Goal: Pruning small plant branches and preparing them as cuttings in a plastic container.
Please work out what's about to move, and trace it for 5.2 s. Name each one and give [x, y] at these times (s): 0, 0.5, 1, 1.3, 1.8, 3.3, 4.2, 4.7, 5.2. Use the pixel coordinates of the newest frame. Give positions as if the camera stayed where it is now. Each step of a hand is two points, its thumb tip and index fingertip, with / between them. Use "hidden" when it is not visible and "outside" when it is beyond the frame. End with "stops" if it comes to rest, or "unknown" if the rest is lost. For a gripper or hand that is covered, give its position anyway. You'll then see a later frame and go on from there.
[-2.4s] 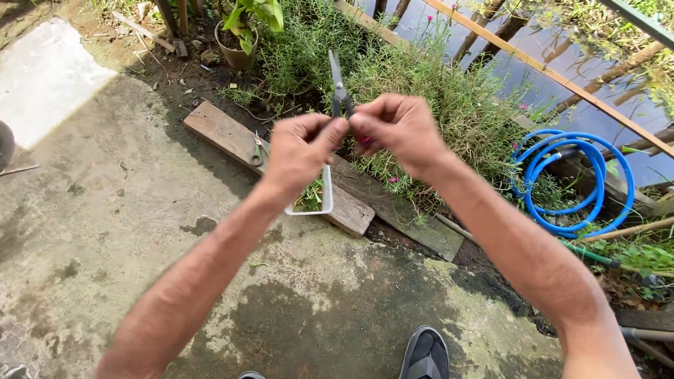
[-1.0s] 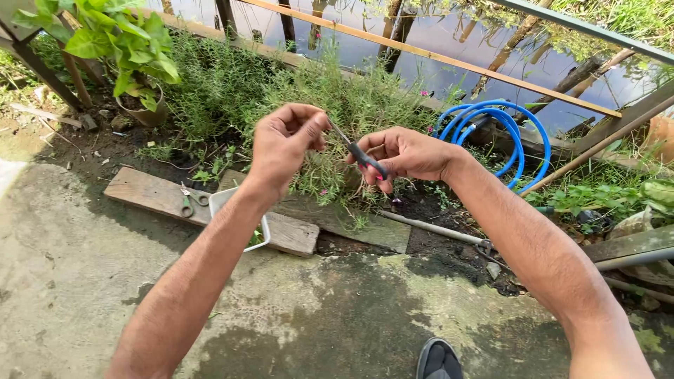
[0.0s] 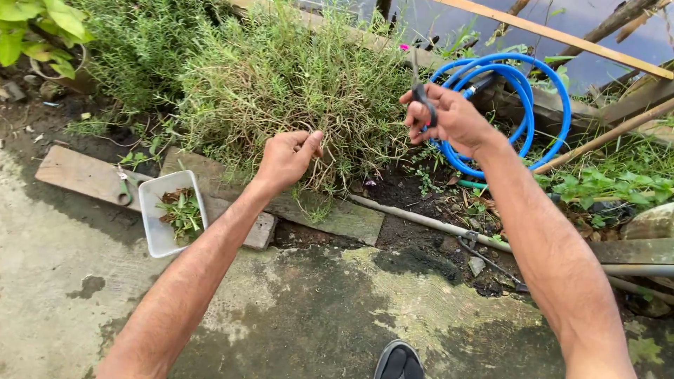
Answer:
black and pink scissors: [418, 92] [447, 108] [471, 109] [452, 132] [406, 131] [424, 86] [405, 84] [381, 78] [365, 80]
left hand: [319, 137]/[317, 155] [355, 121]/[349, 119] [354, 122]/[349, 120] [349, 123]/[344, 119] [318, 108]/[317, 104] [357, 65]/[357, 58] [363, 60]/[369, 61] [354, 39]/[354, 41] [351, 35]/[351, 37]
right hand: [411, 105]/[404, 101] [442, 121]/[433, 115] [462, 124]/[453, 121] [444, 149]/[439, 135] [392, 149]/[398, 139] [424, 108]/[424, 92] [407, 102]/[400, 77] [380, 93]/[378, 75] [365, 92]/[364, 79]

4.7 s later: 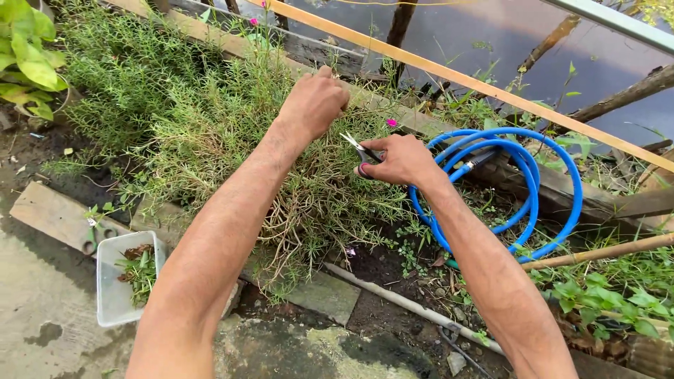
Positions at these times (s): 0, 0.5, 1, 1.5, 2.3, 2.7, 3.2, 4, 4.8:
black and pink scissors: [364, 154] [349, 150] [361, 156] [385, 169] [424, 144] [330, 161] [22, 232] [61, 287] [88, 298]
short green stem cutting: hidden hidden [342, 122] [354, 123] [312, 166] [235, 203] outside outside [70, 274]
left hand: [337, 109]/[338, 110] [335, 105]/[336, 105] [340, 113]/[338, 109] [354, 121]/[346, 108] [278, 184]/[268, 168] [215, 232]/[205, 193] outside outside [64, 286]/[64, 288]
right hand: [360, 173]/[363, 147] [347, 165]/[350, 146] [358, 174]/[362, 155] [381, 198]/[391, 166] [362, 170]/[377, 141] [267, 202]/[293, 159] outside/[26, 230] [43, 324]/[72, 285] [72, 318]/[102, 309]

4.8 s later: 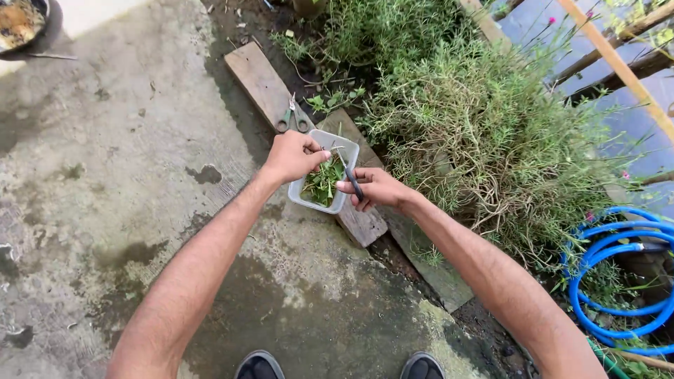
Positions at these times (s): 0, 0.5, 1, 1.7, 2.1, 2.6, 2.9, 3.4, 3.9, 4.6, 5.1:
black and pink scissors: [351, 177] [345, 181] [356, 174] [348, 186] [357, 194] [348, 182] [353, 188] [347, 188] [361, 200] [381, 142] [412, 187]
short green stem cutting: [334, 148] [330, 168] [326, 161] [333, 172] [334, 166] [335, 166] [336, 170] [337, 171] hidden hidden hidden
left hand: [327, 155]/[318, 156] [322, 174]/[319, 175] [320, 165]/[317, 163] [326, 175]/[324, 172] [328, 169]/[325, 166] [331, 169]/[332, 163] [331, 171]/[327, 166] [335, 173]/[324, 165] [332, 171]/[331, 167] [383, 144]/[389, 136] [419, 175]/[427, 164]
right hand: [339, 186]/[346, 191] [335, 189]/[348, 200] [346, 175]/[346, 185] [339, 192]/[347, 205] [349, 197]/[354, 213] [341, 188]/[346, 200] [347, 199]/[353, 207] [338, 194]/[345, 206] [353, 209]/[363, 215] [392, 171]/[403, 166] [432, 180]/[428, 175]

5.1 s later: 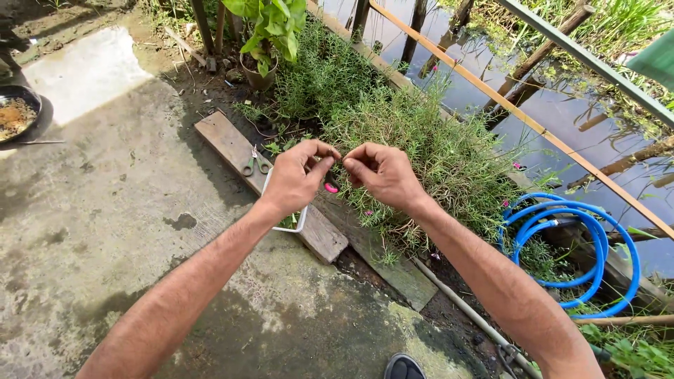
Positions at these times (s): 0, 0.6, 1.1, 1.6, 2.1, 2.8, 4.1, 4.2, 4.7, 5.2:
black and pink scissors: [335, 174] [332, 185] [364, 163] [373, 137] [381, 150] [490, 181] [603, 186] [602, 182] [610, 187] [552, 205]
left hand: [333, 160]/[338, 152] [292, 113]/[299, 116] [345, 167]/[347, 164] [358, 149]/[360, 148] [366, 159]/[368, 153] [449, 190]/[438, 180] [538, 172]/[535, 161] [541, 173]/[532, 159] [537, 168]/[533, 168] [528, 153]/[524, 152]
right hand: [347, 165]/[346, 163] [335, 188]/[338, 182] [368, 175]/[366, 173] [387, 151]/[378, 158] [373, 171]/[370, 160] [495, 190]/[471, 184] [602, 192]/[587, 185] [599, 188]/[585, 182] [606, 188]/[593, 184] [551, 214]/[545, 212]

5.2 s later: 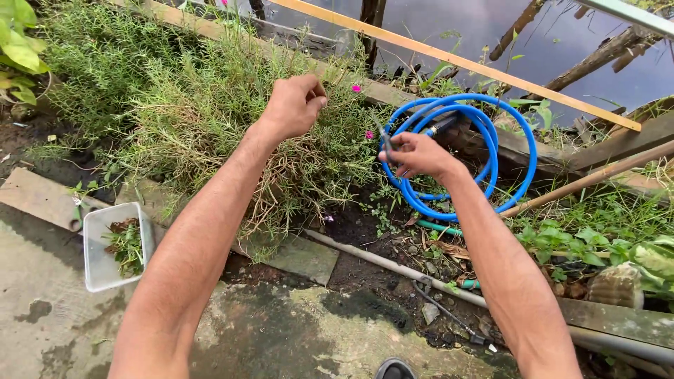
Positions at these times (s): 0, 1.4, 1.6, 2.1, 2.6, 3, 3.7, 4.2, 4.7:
black and pink scissors: [384, 141] [340, 137] [345, 139] [370, 148] [388, 116] [308, 117] [199, 79] [59, 65] [93, 153]
long thin green stem cutting: hidden [350, 62] [346, 60] [319, 24] [243, 23] [176, 51] [168, 129] [84, 126] [72, 174]
left hand: [323, 96]/[320, 95] [352, 73]/[351, 76] [346, 71]/[346, 73] [329, 49]/[328, 48] [267, 60]/[269, 58] [212, 94]/[219, 91] [162, 158]/[171, 146] [116, 151]/[123, 149] [59, 180]/[56, 178]
right hand: [381, 154]/[383, 150] [335, 148]/[342, 152] [337, 150]/[347, 156] [358, 166]/[362, 152] [355, 141]/[367, 117] [277, 147]/[294, 123] [169, 112]/[193, 87] [13, 97]/[54, 68] [76, 179]/[92, 155]

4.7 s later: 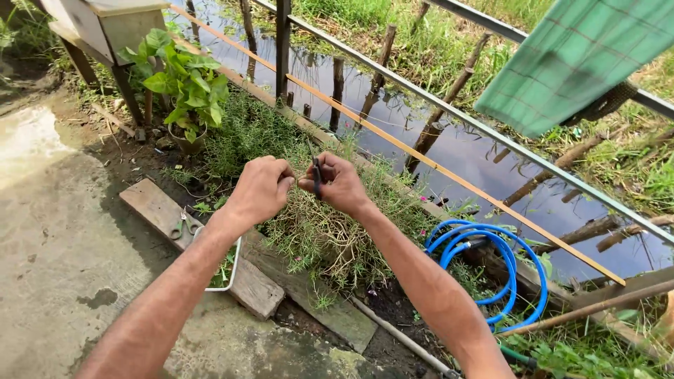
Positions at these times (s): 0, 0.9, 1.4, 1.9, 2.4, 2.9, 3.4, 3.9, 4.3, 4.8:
black and pink scissors: [316, 171] [284, 174] [277, 166] [257, 169] [250, 172] [256, 174] [244, 176] [233, 200] [232, 241] [233, 253]
long thin green stem cutting: [298, 179] [259, 190] [248, 183] [234, 176] [224, 178] [228, 180] [218, 190] [210, 221] [207, 224] [210, 232]
left hand: [291, 180]/[288, 178] [252, 188]/[252, 184] [238, 177]/[245, 173] [228, 170]/[236, 168] [219, 168]/[232, 169] [222, 177]/[230, 174] [214, 192]/[216, 190] [199, 215]/[199, 212] [192, 222]/[191, 220] [203, 236]/[201, 235]
right hand: [300, 183]/[311, 172] [263, 191]/[273, 181] [254, 185]/[264, 179] [232, 180]/[246, 175] [224, 184]/[239, 178] [232, 180]/[245, 177] [223, 189]/[233, 181] [218, 218]/[227, 210] [225, 255]/[237, 255] [220, 261]/[240, 270]

